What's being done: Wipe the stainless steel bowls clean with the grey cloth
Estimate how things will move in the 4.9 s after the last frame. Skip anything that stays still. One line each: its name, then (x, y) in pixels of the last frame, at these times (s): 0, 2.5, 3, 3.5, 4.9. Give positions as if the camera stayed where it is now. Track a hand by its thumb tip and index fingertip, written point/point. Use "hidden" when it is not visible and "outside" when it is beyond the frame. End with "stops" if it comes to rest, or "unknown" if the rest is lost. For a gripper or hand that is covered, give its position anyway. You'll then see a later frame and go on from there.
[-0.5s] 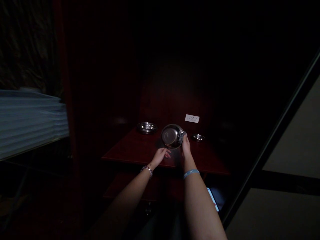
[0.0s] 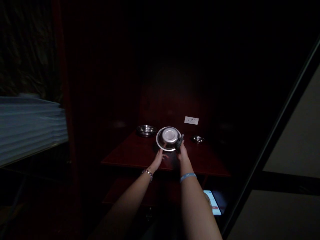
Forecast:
stainless steel bowl: (169, 139) (171, 141) (172, 147) hidden (170, 147)
grey cloth: (180, 141) (184, 141) (190, 147) (189, 154) (181, 147)
left hand: (163, 147)/(166, 148) (159, 142)/(164, 142) (161, 145)/(165, 146) unknown
right hand: (183, 140)/(178, 139) (185, 138)/(179, 138) (197, 147)/(192, 145) (189, 149)/(188, 148) (183, 141)/(176, 144)

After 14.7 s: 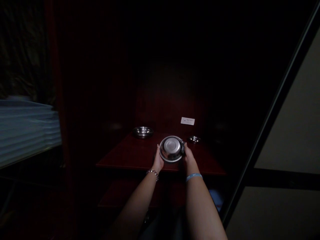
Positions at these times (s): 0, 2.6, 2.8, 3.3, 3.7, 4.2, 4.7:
stainless steel bowl: (171, 149) (172, 153) (173, 156) (174, 156) (171, 153) stops
grey cloth: (183, 149) (182, 152) (184, 153) (191, 150) (188, 152) (183, 154) (185, 154)
right hand: (184, 142)/(179, 145) (183, 144)/(179, 148) (183, 146)/(182, 149) (193, 145)/(193, 148) unknown

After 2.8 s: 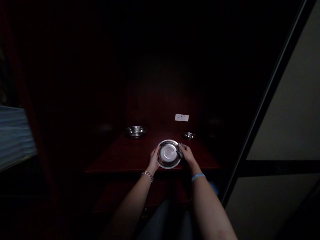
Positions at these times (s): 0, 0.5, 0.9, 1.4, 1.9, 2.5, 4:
grey cloth: (179, 151) (187, 147) (183, 149) (179, 152) (181, 151) (180, 150) (181, 147)
right hand: (179, 144)/(177, 147) (188, 143)/(188, 145) unknown

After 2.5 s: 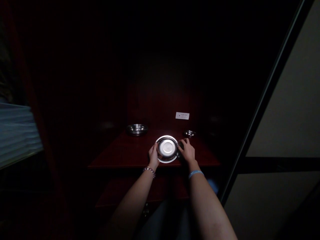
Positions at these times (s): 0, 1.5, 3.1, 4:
stainless steel bowl: (166, 149) (166, 148) (170, 136) (167, 145)
grey cloth: (181, 147) (181, 144) (181, 138) (178, 140)
right hand: (179, 146)/(179, 142) (185, 138)/(182, 138) (180, 138)/(177, 137) (177, 139)/(173, 140)

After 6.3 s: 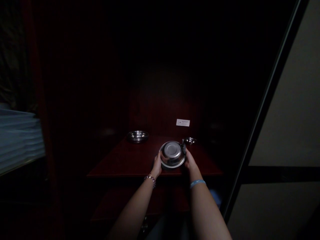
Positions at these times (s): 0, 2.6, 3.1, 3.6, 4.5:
stainless steel bowl: (173, 154) (170, 148) (169, 155) (170, 148) (172, 147)

